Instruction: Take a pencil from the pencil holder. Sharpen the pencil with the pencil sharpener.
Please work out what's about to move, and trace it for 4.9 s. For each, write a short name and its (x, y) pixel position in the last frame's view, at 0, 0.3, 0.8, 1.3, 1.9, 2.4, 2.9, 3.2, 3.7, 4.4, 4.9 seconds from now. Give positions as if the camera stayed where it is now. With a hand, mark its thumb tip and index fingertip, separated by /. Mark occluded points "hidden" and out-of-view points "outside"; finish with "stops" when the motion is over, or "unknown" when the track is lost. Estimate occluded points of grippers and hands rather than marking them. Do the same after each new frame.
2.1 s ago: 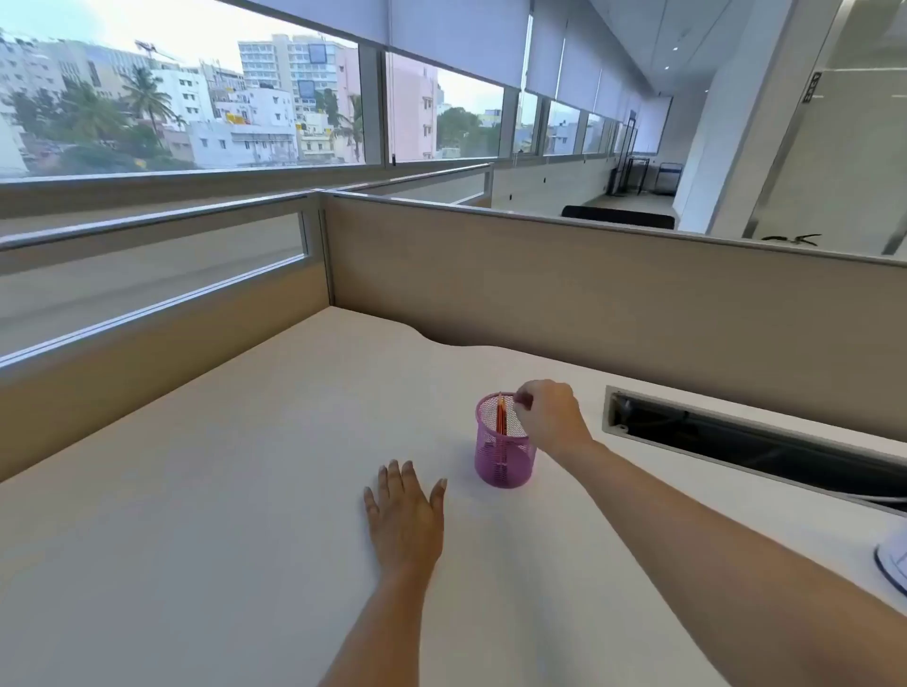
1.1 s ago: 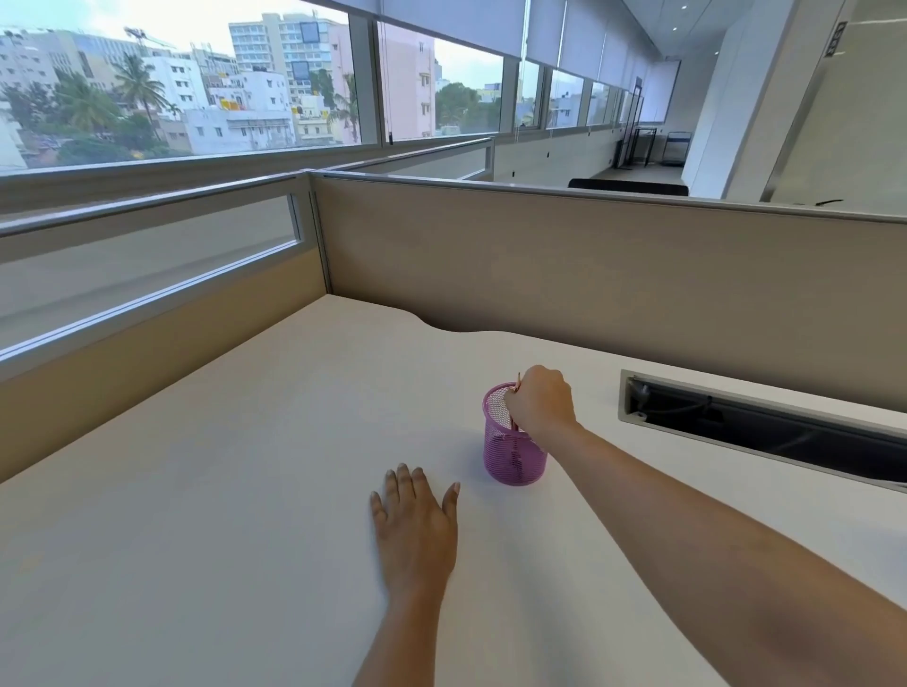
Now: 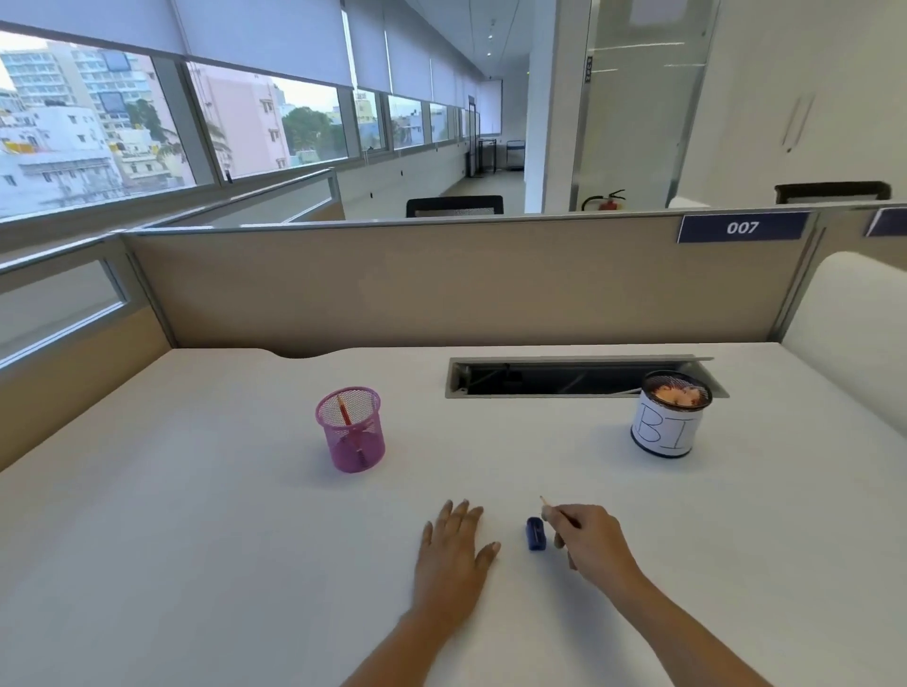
red pencil: (558, 518) (569, 558) (575, 566) (572, 539) (556, 499) (556, 504) (555, 478) (556, 473) (550, 479) (550, 465) (552, 471)
blue pencil sharpener: (536, 533) (536, 535) (533, 531) (546, 518) (542, 476) (530, 475) (541, 463) (541, 454) (525, 457) (537, 449) (532, 449)
left hand: (500, 531)/(479, 498) (539, 543)/(539, 500) (542, 551)/(532, 517) (541, 514)/(538, 500) (524, 466)/(542, 452) (519, 455)/(524, 449) (524, 440)/(540, 433) (522, 436)/(546, 428) (517, 435)/(523, 429) (519, 427)/(540, 418) (522, 425)/(532, 417)
right hand: (545, 506)/(546, 536) (572, 567)/(561, 586) (583, 566)/(559, 552) (574, 535)/(561, 520) (557, 494)/(554, 530) (542, 500)/(537, 500) (555, 466)/(555, 500) (550, 473)/(538, 501) (543, 477)/(542, 481) (549, 462)/(539, 499) (538, 472)/(540, 482)

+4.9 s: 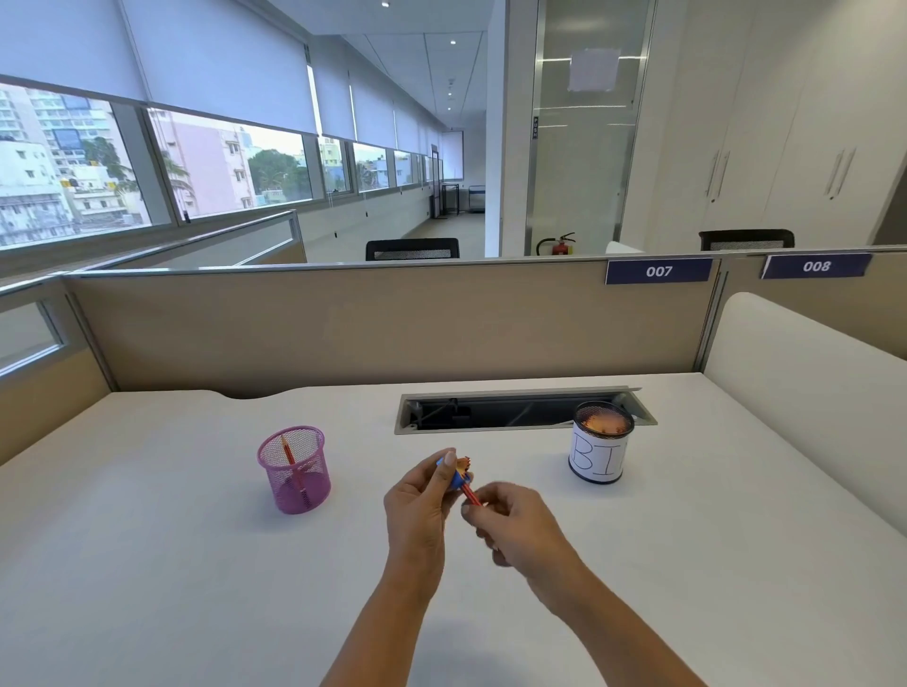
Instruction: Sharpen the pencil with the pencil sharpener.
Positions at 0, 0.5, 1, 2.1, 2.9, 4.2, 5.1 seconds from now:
left hand: (448, 457)/(457, 449) (444, 452)/(448, 445) (443, 455)/(465, 446) (440, 456)/(456, 444) (449, 454)/(442, 452) (443, 455)/(441, 459) (444, 460)/(458, 453)
right hand: (463, 501)/(464, 511) (463, 474)/(469, 487) (463, 480)/(457, 503) (465, 481)/(458, 514) (465, 478)/(466, 526) (449, 499)/(465, 527) (458, 493)/(452, 514)

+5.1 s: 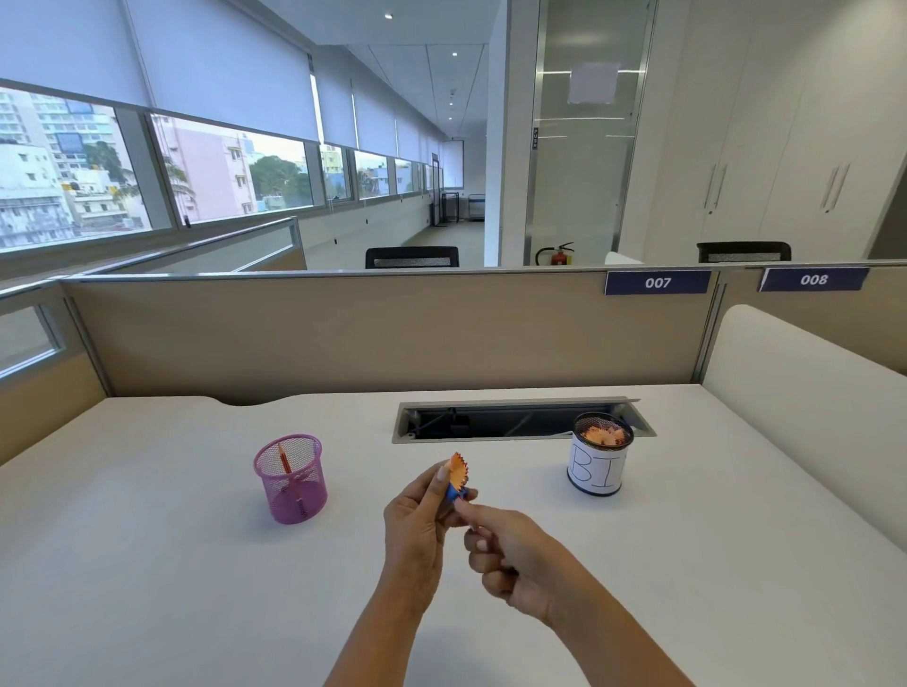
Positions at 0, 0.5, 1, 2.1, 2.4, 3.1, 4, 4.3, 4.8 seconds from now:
left hand: (442, 472)/(456, 464) (442, 463)/(447, 457) (446, 457)/(471, 451) (454, 454)/(466, 448) (441, 455)/(470, 452) (454, 448)/(452, 460) (438, 465)/(464, 459) (443, 467)/(440, 457) (449, 460)/(460, 453)
right hand: (456, 505)/(450, 527) (449, 556)/(462, 544) (467, 485)/(462, 512) (468, 481)/(461, 514) (465, 478)/(461, 502) (458, 552)/(461, 527) (460, 489)/(445, 507) (460, 490)/(464, 493) (471, 481)/(470, 515)

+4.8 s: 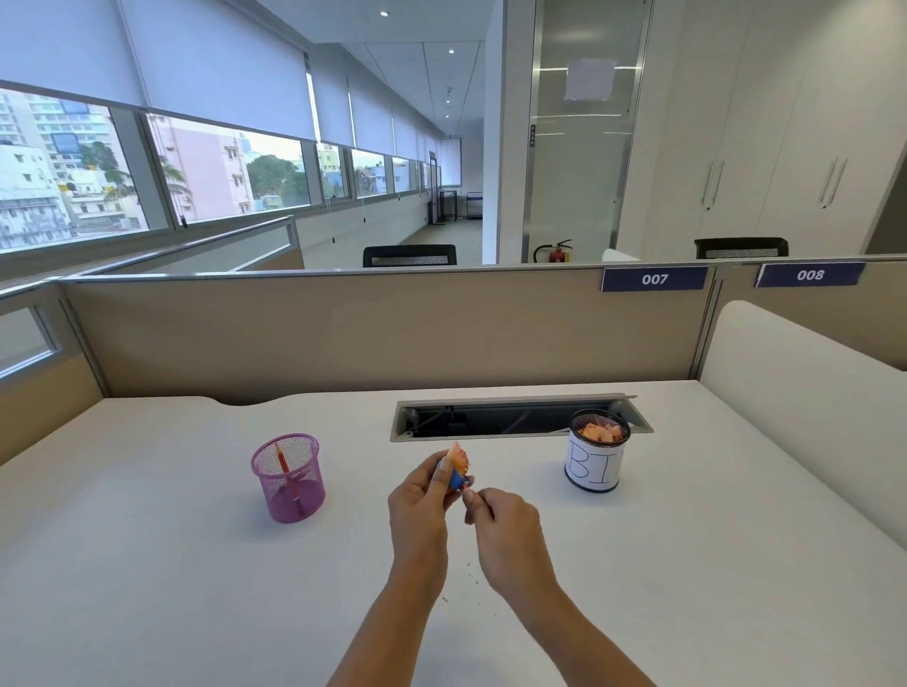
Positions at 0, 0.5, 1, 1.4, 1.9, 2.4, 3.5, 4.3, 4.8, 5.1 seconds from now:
red pencil: (466, 492) (463, 501) (468, 503) (468, 507) (465, 515) (467, 503) (468, 527) (469, 519) (472, 529) (472, 552)
blue pencil sharpener: (456, 479) (459, 486) (454, 493) (459, 496) (458, 494) (452, 492) (460, 506) (462, 504) (460, 508) (447, 506)
left hand: (445, 458)/(456, 450) (439, 468)/(470, 464) (440, 479)/(441, 462) (443, 480)/(455, 462) (440, 478)/(467, 474) (443, 480)/(444, 466) (446, 487)/(473, 487) (446, 489)/(463, 476) (449, 495)/(474, 495) (433, 492)/(451, 483)
right hand: (467, 478)/(466, 513) (466, 491)/(464, 511) (459, 502)/(465, 504) (470, 495)/(455, 520) (464, 503)/(448, 518) (450, 540)/(459, 541) (463, 513)/(456, 531) (469, 506)/(458, 540) (468, 517)/(459, 530) (470, 539)/(454, 561)

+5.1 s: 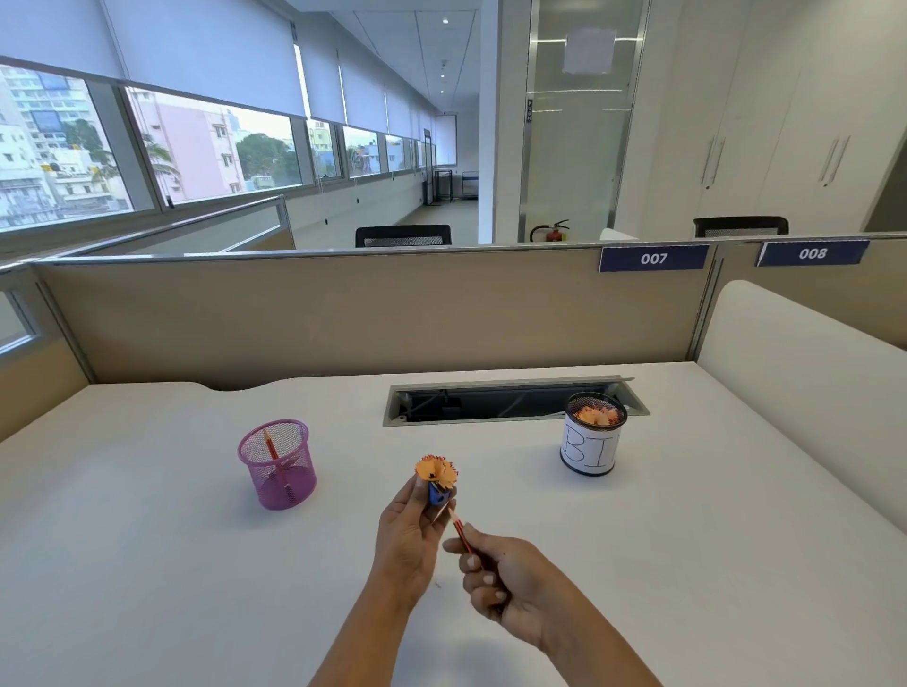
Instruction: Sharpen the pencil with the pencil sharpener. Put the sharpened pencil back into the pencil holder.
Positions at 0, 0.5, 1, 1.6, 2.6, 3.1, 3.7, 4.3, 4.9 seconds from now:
red pencil: (465, 540) (482, 548) (490, 569) (491, 574) (486, 564) (354, 508) (276, 425) (270, 465) (267, 467)
blue pencil sharpener: (439, 493) (431, 526) (446, 580) (444, 577) (403, 574) (290, 567) (291, 560) stops
left hand: (424, 479)/(443, 470) (438, 538)/(439, 517) (459, 583)/(460, 553) (458, 615)/(458, 573) (415, 588)/(405, 566) (300, 579)/(289, 567) (304, 567)/(287, 555) stops
right hand: (463, 526)/(446, 549) (488, 546)/(470, 561) (496, 564)/(486, 576) (496, 566)/(485, 559) (491, 554)/(481, 554) (354, 501)/(350, 494) (283, 423)/(287, 418) (263, 450)/(275, 436) (278, 436)/(276, 435)

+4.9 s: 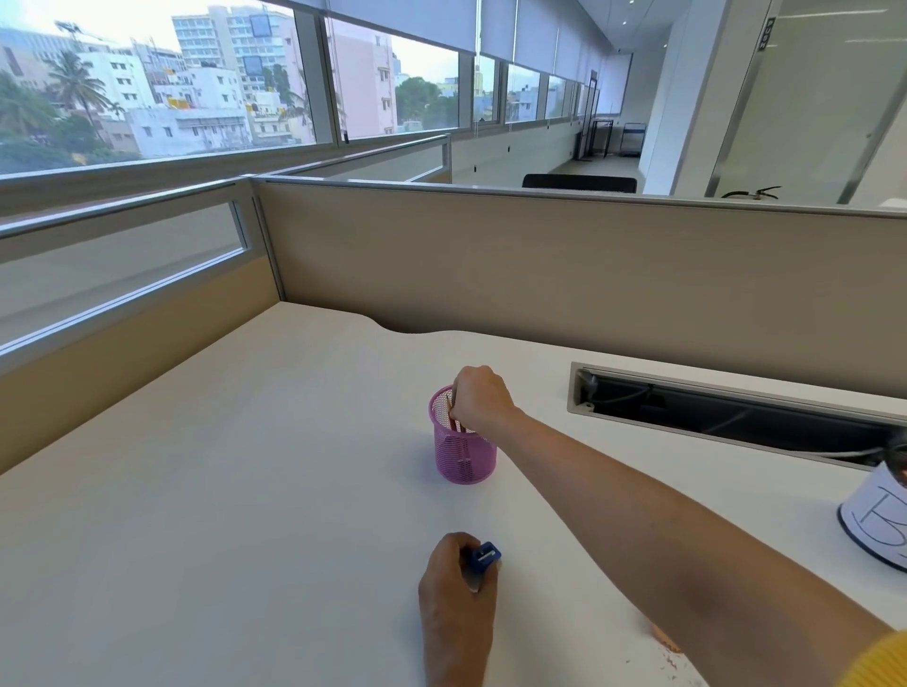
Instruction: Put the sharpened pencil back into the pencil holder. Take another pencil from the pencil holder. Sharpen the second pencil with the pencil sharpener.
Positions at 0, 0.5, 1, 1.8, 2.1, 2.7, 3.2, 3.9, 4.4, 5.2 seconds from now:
red pencil: (453, 421) (464, 387) (626, 532) (753, 660) (782, 685) (776, 644) (796, 645) (782, 614) (800, 624) (755, 588)
blue pencil sharpener: (483, 557) (483, 557) (486, 556) (713, 611) (735, 623) (743, 605) (762, 582) (756, 572) (769, 575) (731, 560)
left hand: (496, 566)/(486, 554) (497, 564)/(483, 550) (502, 565)/(488, 555) (700, 595)/(692, 568) (745, 636)/(740, 603) (752, 604)/(737, 567) (742, 578)/(776, 557) (758, 565)/(751, 534) (755, 570)/(788, 554) (743, 556)/(721, 529)
right hand: (466, 402)/(461, 398) (470, 360)/(470, 356) (635, 485)/(645, 483) (762, 666)/(789, 679) (760, 661)/outside outside (801, 631)/outside (805, 611)/(804, 664) (803, 624)/outside outside/(772, 678)

